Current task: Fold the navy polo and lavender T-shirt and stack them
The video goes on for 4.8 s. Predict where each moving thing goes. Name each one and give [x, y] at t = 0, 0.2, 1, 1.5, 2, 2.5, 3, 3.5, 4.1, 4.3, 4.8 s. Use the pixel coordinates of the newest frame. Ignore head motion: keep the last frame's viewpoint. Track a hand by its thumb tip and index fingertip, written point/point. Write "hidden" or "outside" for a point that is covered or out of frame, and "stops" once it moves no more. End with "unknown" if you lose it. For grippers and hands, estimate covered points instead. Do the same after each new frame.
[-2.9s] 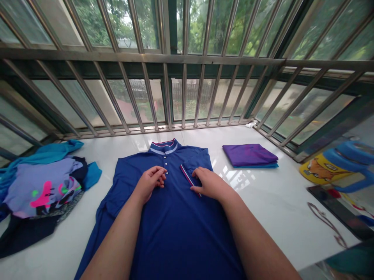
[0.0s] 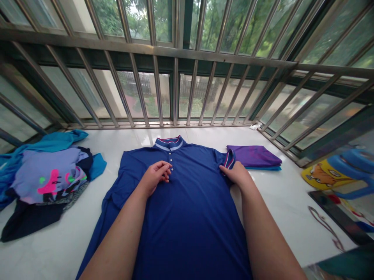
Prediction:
navy polo shirt: [184, 214] [184, 214] [183, 216] [182, 214] [181, 212] [175, 210] [173, 215] [180, 214] [177, 220] [174, 214] [172, 236]
left hand: [172, 165]/[172, 167] [172, 165]/[172, 167] [173, 166]/[172, 167] [173, 166]/[172, 167] [172, 164]/[171, 167] [137, 157]/[137, 153] [136, 158]/[133, 154] [144, 165]/[148, 155] [130, 154]/[133, 153] [124, 144]/[129, 141] [97, 212]/[112, 206]
right hand: [222, 165]/[230, 167] [229, 166]/[231, 167] [215, 189]/[211, 182] [214, 160]/[217, 159] [208, 146]/[212, 147] [185, 143]/[190, 139] [187, 152]/[180, 150] [209, 149]/[200, 145] [208, 147]/[207, 147] [213, 138]/[211, 136] [235, 193]/[225, 191]

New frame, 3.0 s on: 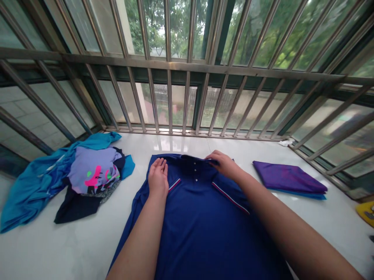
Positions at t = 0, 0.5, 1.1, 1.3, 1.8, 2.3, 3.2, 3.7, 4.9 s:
navy polo shirt: [196, 229] [202, 230] [196, 235] [195, 228] [196, 254] [191, 248] [200, 235] [198, 235] [199, 256]
left hand: [162, 164]/[159, 159] [168, 172]/[173, 162] [156, 158]/[158, 158] [152, 149]/[156, 146] [127, 211]/[138, 208] [159, 186]/[158, 172] [156, 162]/[157, 156] unknown
right hand: [211, 164]/[203, 160] [234, 162]/[223, 157] [231, 160]/[230, 159] [238, 151]/[235, 149] [266, 218]/[254, 213] [229, 187]/[224, 176] [238, 169]/[237, 159] outside outside

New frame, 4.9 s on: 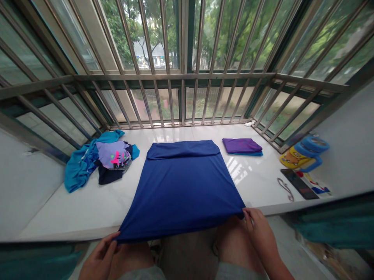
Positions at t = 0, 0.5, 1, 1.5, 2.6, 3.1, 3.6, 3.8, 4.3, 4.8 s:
navy polo shirt: [184, 188] [184, 190] [188, 200] [185, 155] [186, 155] [184, 184] [185, 185] [185, 204] [184, 184] [181, 185]
left hand: [117, 238]/[117, 233] [122, 237]/[119, 240] [115, 220]/[119, 218] [143, 140]/[150, 141] [147, 167]/[152, 168] [147, 184]/[148, 175] [134, 203]/[132, 199] [120, 235]/[117, 232] [144, 171]/[140, 168] [141, 175]/[137, 175]
right hand: [246, 212]/[243, 211] [243, 209]/[242, 212] [263, 202]/[262, 198] [218, 131]/[220, 129] [228, 162]/[224, 161] [227, 184]/[219, 175] [243, 200]/[237, 196] [258, 228]/[251, 224] [232, 169]/[234, 172] [229, 177]/[233, 181]

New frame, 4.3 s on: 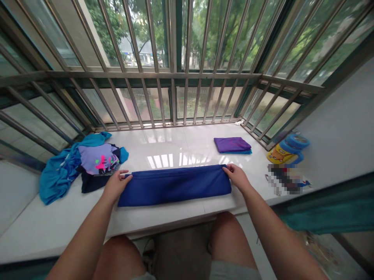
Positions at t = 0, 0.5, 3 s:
navy polo shirt: [176, 186] [173, 187] [231, 143]
left hand: [133, 175]/[129, 172] [130, 180]/[126, 180] [131, 187]/[130, 191]
right hand: [224, 169]/[225, 171] [221, 176]/[225, 180] [250, 130]/[252, 129]

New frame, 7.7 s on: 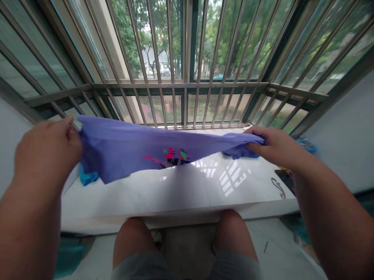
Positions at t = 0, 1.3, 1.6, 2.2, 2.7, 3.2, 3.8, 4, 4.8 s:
lavender printed T-shirt: [164, 149] hidden [188, 197] [188, 152] [184, 167] [181, 188] [182, 183] [184, 184] [186, 188]

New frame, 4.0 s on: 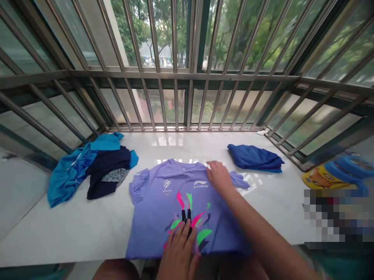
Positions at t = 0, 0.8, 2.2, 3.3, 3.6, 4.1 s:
lavender printed T-shirt: [186, 208] [188, 212] [178, 215] [181, 209] stops
left hand: [194, 254]/[197, 229] [125, 174]/[125, 176] [143, 205]/[151, 201] [138, 198]/[145, 192] [136, 200]/[144, 200] [137, 191]/[137, 194]
right hand: [209, 169]/[208, 164] [171, 176]/[172, 165] [184, 194]/[184, 193] [155, 215]/[152, 213] [159, 212]/[163, 210] [177, 180]/[181, 182]

